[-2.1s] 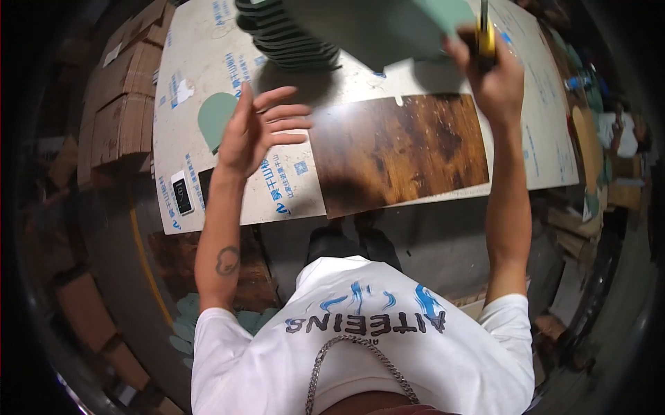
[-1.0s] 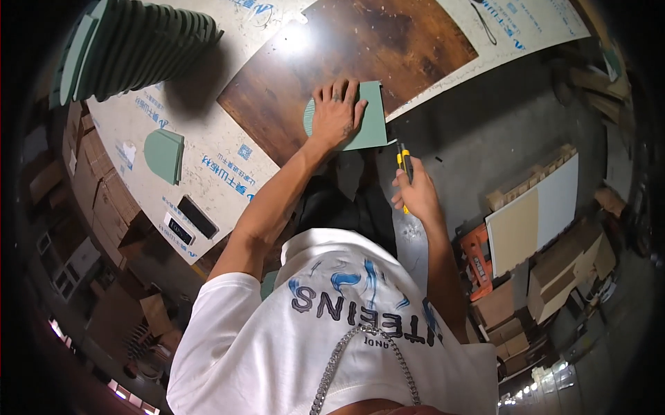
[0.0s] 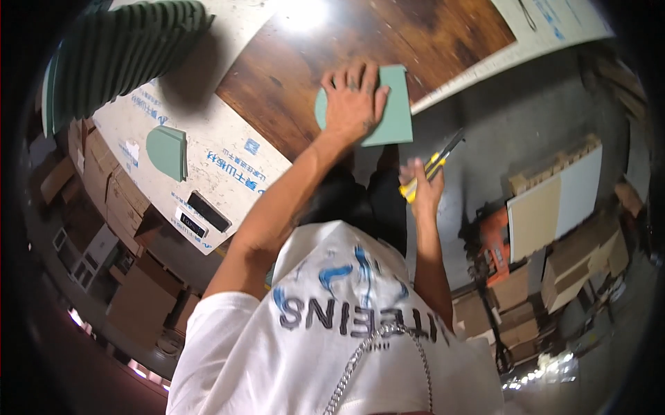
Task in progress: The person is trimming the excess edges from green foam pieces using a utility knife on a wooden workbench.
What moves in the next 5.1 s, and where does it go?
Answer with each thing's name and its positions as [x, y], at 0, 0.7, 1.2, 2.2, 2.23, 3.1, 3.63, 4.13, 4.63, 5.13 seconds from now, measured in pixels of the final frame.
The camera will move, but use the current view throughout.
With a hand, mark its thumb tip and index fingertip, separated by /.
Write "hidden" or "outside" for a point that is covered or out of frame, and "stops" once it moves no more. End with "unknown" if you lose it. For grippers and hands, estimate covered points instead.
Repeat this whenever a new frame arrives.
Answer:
yellow and black utility knife: [434, 166] [430, 156] [396, 172] [413, 157] [417, 158] [477, 226] [490, 249] [433, 173] [411, 121] [427, 127]
green arch-shaped foam piece: [368, 106] [356, 101] [355, 111] [360, 125] [362, 129] [358, 147] [375, 158] [381, 51] [383, 50] [383, 55]
left hand: [388, 94]/[380, 69] [362, 143]/[380, 128] [382, 94]/[370, 68] [379, 91]/[356, 75] [377, 96]/[357, 79] [287, 156]/[288, 141] [300, 166]/[290, 131] [322, 74]/[358, 61] [374, 33]/[354, 17] [368, 26]/[341, 3]
right hand: [417, 159]/[421, 160] [420, 154]/[419, 151] [394, 178]/[398, 174] [392, 151]/[402, 142] [394, 152]/[405, 143] [427, 203]/[446, 182] [459, 218]/[460, 203] [442, 156]/[429, 154] [410, 142]/[423, 125] [423, 149]/[436, 130]

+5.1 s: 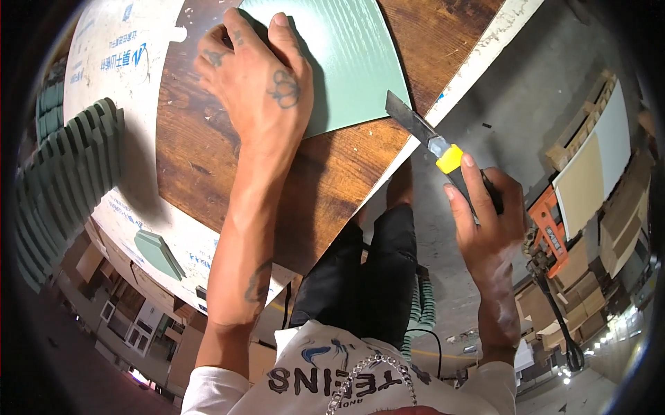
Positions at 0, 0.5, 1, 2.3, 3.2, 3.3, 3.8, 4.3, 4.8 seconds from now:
yellow and black utility knife: [446, 156] [438, 137] [438, 142] [415, 36] [418, 34] outside [447, 61] [398, 8] [430, 30]
green arch-shaped foam piece: [335, 60] [335, 66] [335, 63] [334, 58] [307, 51] [309, 47] [291, 31] [285, 23] [293, 18]
left hand: [282, 26]/[233, 15] [267, 31]/[234, 13] [270, 37]/[232, 23] [284, 32]/[248, 15] [282, 11]/outside [281, 9]/outside [267, 5]/outside [253, 10]/outside [252, 5]/outside
right hand: [449, 193]/[462, 160] [444, 174]/[453, 133] [444, 177]/[453, 138] [437, 81]/[436, 40] [438, 68]/[436, 26] [432, 35]/outside [461, 101]/[460, 55] [426, 45]/[413, 0] [448, 68]/[441, 20]

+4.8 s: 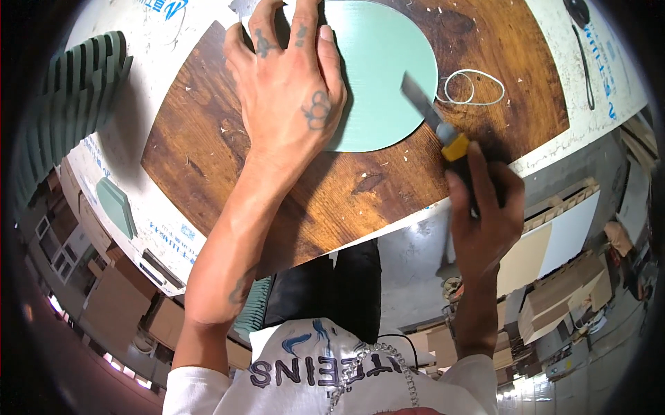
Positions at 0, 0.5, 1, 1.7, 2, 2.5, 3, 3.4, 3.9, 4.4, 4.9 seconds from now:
yellow and black utility knife: [453, 145] [456, 107] [462, 143] [456, 140] [451, 119] [520, 129] [450, 259] [456, 289] [437, 233] [431, 242] [461, 150]
green arch-shaped foam piece: [351, 77] [346, 77] [344, 76] [354, 62] [348, 64] [347, 68] [376, 199] [379, 234] [379, 138] [392, 143] [390, 142]
left hand: [322, 37]/outside [320, 42]/[317, 1] [346, 25]/[277, 6] outside [306, 14]/outside [324, 20]/outside [355, 234]/[358, 171] [319, 269]/[350, 262] [365, 76]/[330, 21] [381, 82]/[373, 40] [369, 81]/[375, 34]
right hand: [447, 180]/[467, 147] [458, 138]/[473, 106] [461, 174]/[476, 139] [459, 168]/[471, 131] [454, 149]/[467, 109] [482, 132]/[500, 128] [407, 260]/[416, 231] [426, 292]/[414, 262] [417, 257]/[451, 240] [419, 262]/[444, 251] [446, 191]/[474, 170]

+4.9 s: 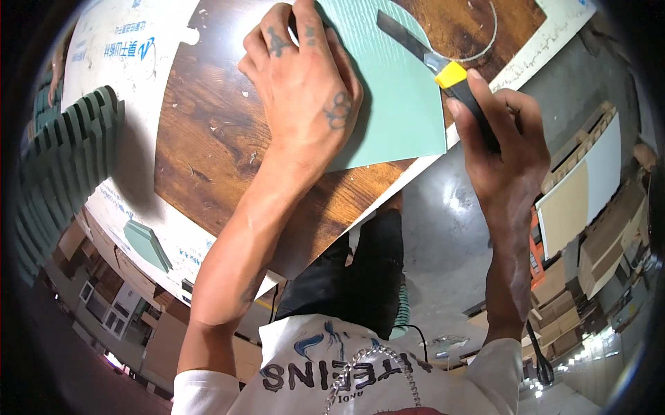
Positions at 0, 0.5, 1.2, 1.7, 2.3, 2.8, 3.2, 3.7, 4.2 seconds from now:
yellow and black utility knife: [449, 74] [459, 110] [468, 114] [450, 20] [479, 73] [453, 52] [462, 54] outside outside
green arch-shaped foam piece: [372, 88] [362, 79] [339, 58] [345, 53] [341, 31] [327, 10] [328, 10] [325, 5] [346, 10]
left hand: [328, 40]/outside [333, 42]/[316, 3] outside [340, 3]/outside [297, 1]/outside outside outside outside outside
right hand: [453, 124]/[469, 86] [459, 149]/[482, 114] [473, 147]/[485, 114] [472, 60]/[467, 17] [488, 105]/[495, 61] [472, 80]/[468, 37] [473, 85]/[476, 41] [445, 6]/outside unknown

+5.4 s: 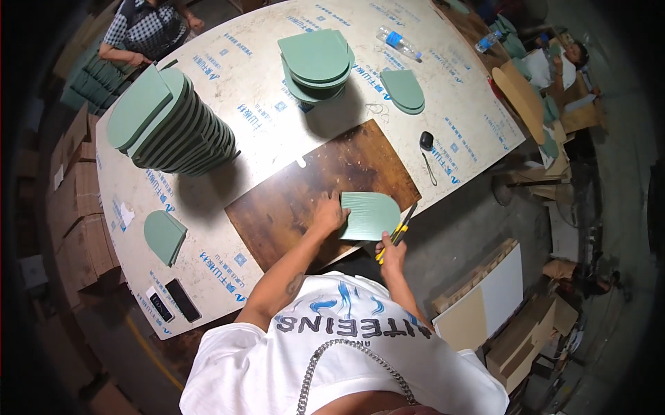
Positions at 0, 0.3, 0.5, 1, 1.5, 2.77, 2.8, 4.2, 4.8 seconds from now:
yellow and black utility knife: [399, 230] [444, 198] [490, 165] [505, 114] [514, 114] [507, 128] [506, 129] [370, 44] [454, 205]
green arch-shaped foam piece: [369, 216] [391, 209] [435, 184] [480, 143] [494, 138] [454, 140] [454, 141] [321, 52] [323, 56]
left hand: [345, 211]/[335, 193] [372, 189]/[369, 181] [383, 173]/[387, 178] [412, 153]/[419, 158] [447, 171]/[433, 158] [394, 176]/[357, 147] [395, 177]/[359, 147] [333, 192]/[329, 187] [118, 127]/[116, 145]
right hand: [383, 232]/[384, 237] [425, 205]/[424, 211] [468, 172]/[463, 170] [495, 122]/[484, 126] [498, 123]/[487, 120] [491, 151]/[471, 130] [490, 152]/[470, 130] [353, 54]/[352, 57] [440, 203]/[438, 205]

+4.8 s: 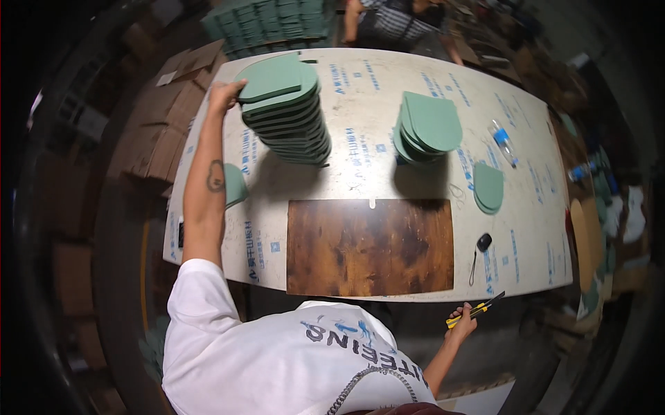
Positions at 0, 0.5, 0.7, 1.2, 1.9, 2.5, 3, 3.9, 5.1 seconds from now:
yellow and black utility knife: [476, 310] [421, 340] [416, 353] [415, 366] [369, 330] [350, 332] [345, 329] [360, 315] [395, 388]
green arch-shaped foam piece: [270, 78] [272, 68] [365, 191] [372, 265] [357, 285] [358, 285] [360, 287] [358, 285] [354, 348]
left hand: [242, 81]/[233, 93] [233, 76]/[246, 65] [325, 185]/[334, 168] [332, 255]/[359, 258] [368, 284]/[377, 269] [368, 286]/[377, 270] [368, 285]/[376, 271] [367, 279]/[373, 263] [313, 322]/[328, 307]
right hand: [465, 302]/[463, 303] [412, 333]/[410, 333] [410, 344]/[406, 344] [406, 358]/[403, 357] [364, 334]/[374, 331] [342, 338]/[347, 340] [335, 333]/[344, 337] [352, 308]/[358, 307] [380, 371]/[385, 358]

